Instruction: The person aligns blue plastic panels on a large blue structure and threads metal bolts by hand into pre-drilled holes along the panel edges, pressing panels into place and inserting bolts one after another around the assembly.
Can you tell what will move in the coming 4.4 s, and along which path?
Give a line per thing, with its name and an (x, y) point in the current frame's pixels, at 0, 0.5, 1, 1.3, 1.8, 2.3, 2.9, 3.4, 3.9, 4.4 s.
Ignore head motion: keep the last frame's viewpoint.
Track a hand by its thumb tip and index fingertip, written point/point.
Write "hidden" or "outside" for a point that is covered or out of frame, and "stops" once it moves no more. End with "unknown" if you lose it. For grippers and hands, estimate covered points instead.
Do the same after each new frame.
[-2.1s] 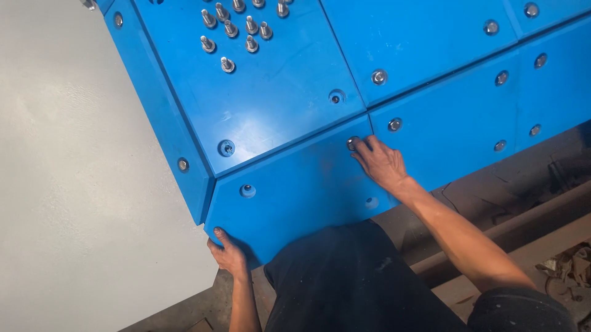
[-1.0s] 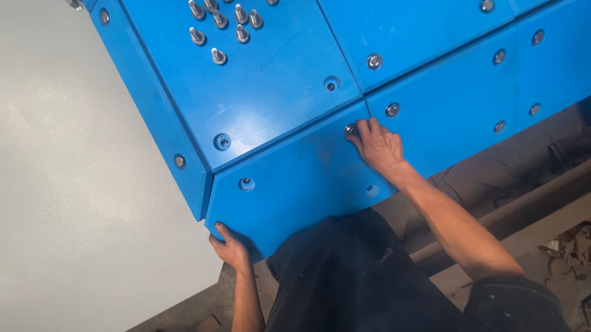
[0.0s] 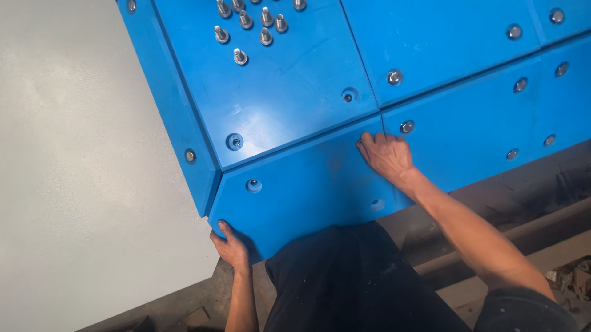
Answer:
blue plastic panel with a cut corner: (301, 189) (302, 190) (307, 190) (308, 190) (306, 188) (286, 195) stops
large rectangular blue plastic panel: (256, 41) (256, 41) (256, 41) (256, 41) (256, 41) (246, 60) (237, 63) (261, 60) (246, 62) (246, 60)
steel hex bolt with washer: (361, 142) (362, 143) (365, 144) (361, 144) (359, 139) (331, 147) stops
left hand: (220, 224)/(214, 226) (222, 225)/(214, 229) (223, 224)/(211, 228) (224, 224)/(214, 227) (221, 227)/(211, 230) (249, 176)/(226, 164) (244, 163)/(236, 166) (178, 198)/(152, 200) (244, 156)/(239, 158) (249, 180)/(219, 164)
right hand: (360, 148)/(370, 145) (368, 153)/(368, 143) (370, 154)/(369, 148) (359, 154)/(371, 151) (358, 149)/(371, 147) (358, 132)/(361, 114) (356, 134)/(365, 117) (360, 133)/(367, 117) (354, 132)/(365, 112) (357, 129)/(368, 111)

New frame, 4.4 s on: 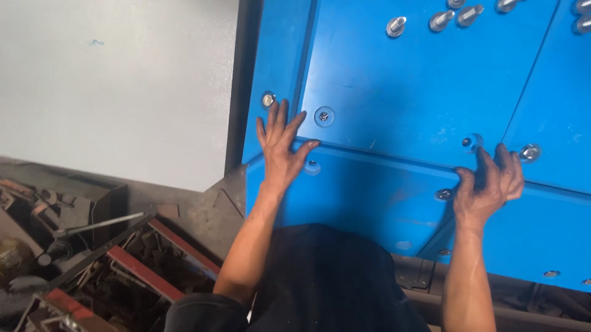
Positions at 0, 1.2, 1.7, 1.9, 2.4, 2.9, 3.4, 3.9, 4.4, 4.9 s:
blue plastic panel with a cut corner: (356, 197) (356, 197) (356, 197) (356, 197) (356, 197) (356, 197) (356, 197) (356, 197) (356, 197) (373, 181)
large rectangular blue plastic panel: (432, 28) outside outside (429, 27) outside outside outside (406, 71) stops
steel hex bolt with washer: (469, 15) (469, 15) (469, 15) (469, 15) (469, 15) (469, 15) (469, 15) (469, 15) (537, 57) (441, 201)
left hand: (318, 148)/(301, 114) (308, 110)/(302, 89) (310, 118)/(304, 95) (306, 157)/(298, 137) (308, 129)/(299, 106) (320, 128)/(320, 107) (321, 127)/(322, 112) (316, 121)/(313, 103) (301, 120)/(298, 101) (270, 164)/(240, 157)
right hand: (457, 164)/(479, 152) (460, 135)/(482, 114) (439, 138)/(469, 118) (437, 176)/(465, 157) (438, 150)/(464, 132) (435, 146)/(464, 129) (441, 145)/(465, 131) (468, 77)/(485, 60) (536, 54)/(545, 44) (442, 208)/(441, 193)

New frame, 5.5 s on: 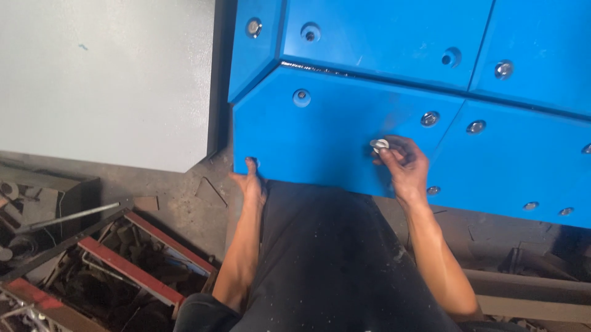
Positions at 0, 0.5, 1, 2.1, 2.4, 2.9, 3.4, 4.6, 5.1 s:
blue plastic panel with a cut corner: (340, 136) (355, 133) (360, 137) (365, 132) (364, 132) (351, 127) (353, 132) (354, 135) (361, 135)
steel hex bolt with washer: (380, 145) (326, 103) (287, 92) (278, 86) (286, 87) (303, 80) (308, 87) (310, 84) (303, 83)
left hand: (250, 156)/(238, 161) (254, 151)/(238, 153) (257, 153)/(241, 159) stops
right hand: (382, 150)/(385, 138) (335, 104)/(341, 92) (310, 95)/(311, 86) (310, 96)/(301, 87) (309, 97)/(311, 89) (315, 93)/(310, 86) (315, 96)/(324, 90) (321, 94)/(324, 90) (321, 97)/(319, 88)

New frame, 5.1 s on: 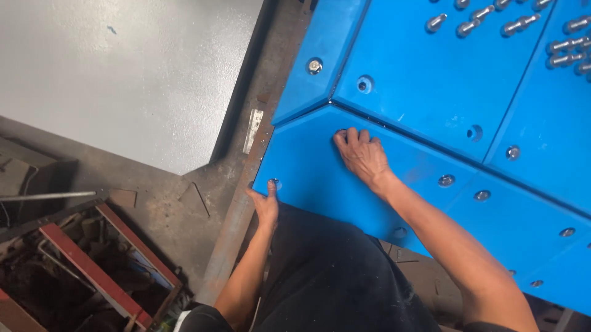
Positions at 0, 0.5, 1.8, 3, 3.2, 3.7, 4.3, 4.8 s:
left hand: (270, 181)/(249, 184) (274, 183)/(250, 184) (276, 179)/(251, 181) (276, 179)/(251, 182) (276, 179)/(256, 180) (278, 180)/(257, 180) (277, 178)/(262, 171) (277, 178)/(264, 170)

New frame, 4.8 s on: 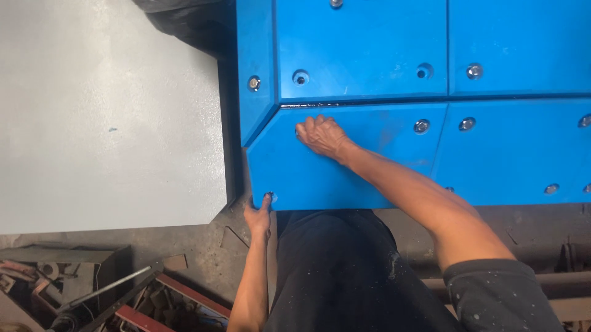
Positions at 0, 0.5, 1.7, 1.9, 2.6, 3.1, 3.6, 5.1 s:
left hand: (269, 195)/(257, 193) (267, 194)/(244, 188) (266, 203)/(259, 202) (267, 203)/(260, 203) (266, 201)/(258, 200) (266, 202)/(257, 202) (267, 199)/(246, 197) (309, 135)/(298, 140)
right hand: (300, 137)/(311, 130) (303, 143)/(309, 127) (298, 144)/(314, 139) (300, 150)/(314, 136) (301, 143)/(309, 134) (305, 138)/(309, 136) (317, 141)/(328, 133) (369, 203)/(355, 210)

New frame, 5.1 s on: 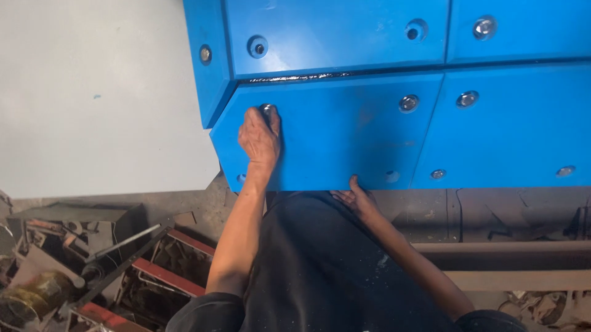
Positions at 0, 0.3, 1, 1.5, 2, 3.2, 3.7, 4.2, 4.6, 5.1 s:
blue plastic panel with a cut corner: (325, 135) (331, 135) (341, 133) (343, 141) (335, 143) (349, 135) (345, 131) (337, 136) (335, 139) (323, 145)
steel hex bolt with washer: (267, 110) (265, 110) (270, 112) (273, 118) (272, 119) (277, 114) (270, 118) (267, 122) (271, 119) (267, 122)
left hand: (272, 110)/(259, 116) (262, 122)/(263, 108) (278, 118)/(269, 108) (283, 123)/(275, 112) (270, 135)/(279, 113) (288, 118)/(277, 114) (238, 182)/(240, 188) (238, 183)/(250, 178) (254, 186)/(236, 183) (250, 186)/(216, 191)
right hand: (354, 177)/(343, 181) (356, 175)/(344, 180) (362, 175)/(348, 179) (372, 176)/(352, 178) (366, 177)/(343, 178) (375, 174)/(351, 177) (278, 141)/(285, 125) (270, 123)/(277, 117) (274, 123)/(278, 118) (277, 123)/(278, 116)

